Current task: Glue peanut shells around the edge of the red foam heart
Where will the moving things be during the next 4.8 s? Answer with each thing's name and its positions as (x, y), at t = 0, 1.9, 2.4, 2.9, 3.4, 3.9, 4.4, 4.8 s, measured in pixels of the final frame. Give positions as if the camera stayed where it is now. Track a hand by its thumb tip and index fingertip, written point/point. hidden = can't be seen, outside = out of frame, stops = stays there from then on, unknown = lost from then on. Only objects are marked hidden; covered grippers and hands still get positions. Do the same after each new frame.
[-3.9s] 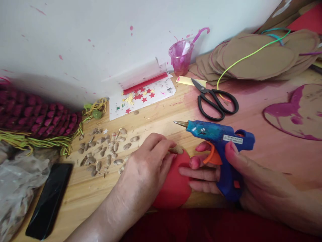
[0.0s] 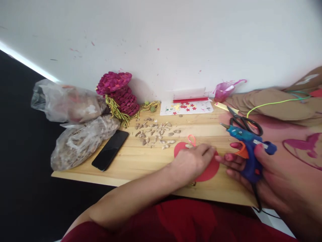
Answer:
blue hot glue gun: (249, 141) (251, 145) (250, 143) (238, 111) (226, 111) stops
right hand: (246, 146)/(233, 145) (252, 147)/(236, 149) (250, 147)/(234, 150) (239, 109)/(223, 118) (228, 109)/(219, 116) (221, 115)/(218, 118) stops

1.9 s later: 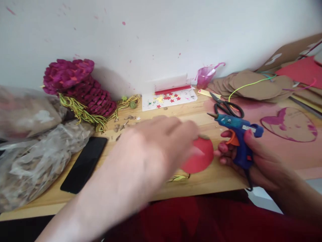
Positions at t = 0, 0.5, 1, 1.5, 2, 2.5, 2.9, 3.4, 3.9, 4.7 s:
blue hot glue gun: (241, 130) (239, 128) (227, 95) (214, 97) (214, 98) (214, 99) stops
right hand: (243, 133)/(226, 136) (240, 132)/(225, 137) (228, 93)/(213, 105) (214, 95)/(206, 104) (208, 102)/(205, 106) (207, 103)/(205, 107) (206, 103)/(204, 106) (206, 105)/(204, 107) stops

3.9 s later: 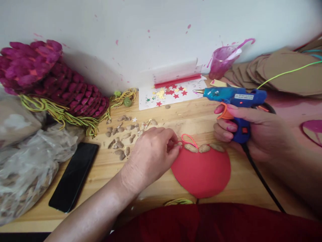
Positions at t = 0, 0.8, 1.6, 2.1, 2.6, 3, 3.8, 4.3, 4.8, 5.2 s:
left hand: (176, 146)/(176, 145) (175, 146)/(178, 145) (175, 144)/(180, 143) (165, 139)/(170, 140) (172, 145)/(177, 144) (172, 144)/(177, 145) (173, 145)/(175, 146) (167, 131)/(162, 140) (149, 117)/(145, 125) (133, 107)/(128, 118)

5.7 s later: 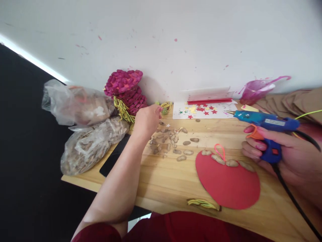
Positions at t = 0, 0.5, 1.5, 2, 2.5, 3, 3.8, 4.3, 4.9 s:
peanut shell: (206, 153) (206, 153) (206, 153) (206, 153) (207, 153) (190, 162) stops
left hand: (160, 108)/(162, 113) (163, 119)/(168, 121) (190, 145)/(191, 144) (193, 139)/(191, 142) (205, 154)/(206, 154) (193, 154)/(192, 155) (195, 144)/(196, 145) (189, 146)/(191, 147) (192, 146)/(193, 148)

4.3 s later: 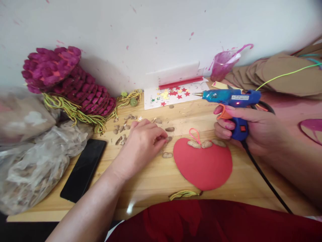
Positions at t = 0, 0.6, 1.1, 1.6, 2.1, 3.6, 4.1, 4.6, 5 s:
blue hot glue gun: (234, 101) (234, 101) (232, 105) (231, 105) (231, 105) hidden hidden (238, 99) (242, 98)
peanut shell: (169, 139) (170, 137) (182, 141) stops
left hand: (164, 137)/(166, 139) (166, 137)/(168, 139) (179, 142)/(178, 143) (179, 142)/(180, 141) (179, 141)/(181, 141) (96, 94)/(106, 89) (54, 90)/(93, 97) (136, 110)/(141, 122) (157, 122)/(159, 122)
right hand: (222, 110)/(222, 114) (222, 110)/(221, 114) (220, 114)/(217, 117) stops

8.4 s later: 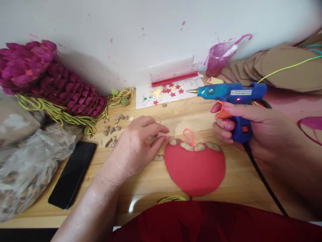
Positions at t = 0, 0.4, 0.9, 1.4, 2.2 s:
peanut shell: (174, 142) (174, 142) (175, 142) (176, 142) (175, 134)
left hand: (164, 135)/(168, 134) (163, 136)/(167, 137) (171, 141)/(174, 140) (172, 143)/(176, 143) (172, 136)/(173, 133)
right hand: (219, 107)/(217, 112) (220, 107)/(217, 111) (220, 107)/(218, 112) (218, 108)/(217, 112) (227, 101)/(217, 111)

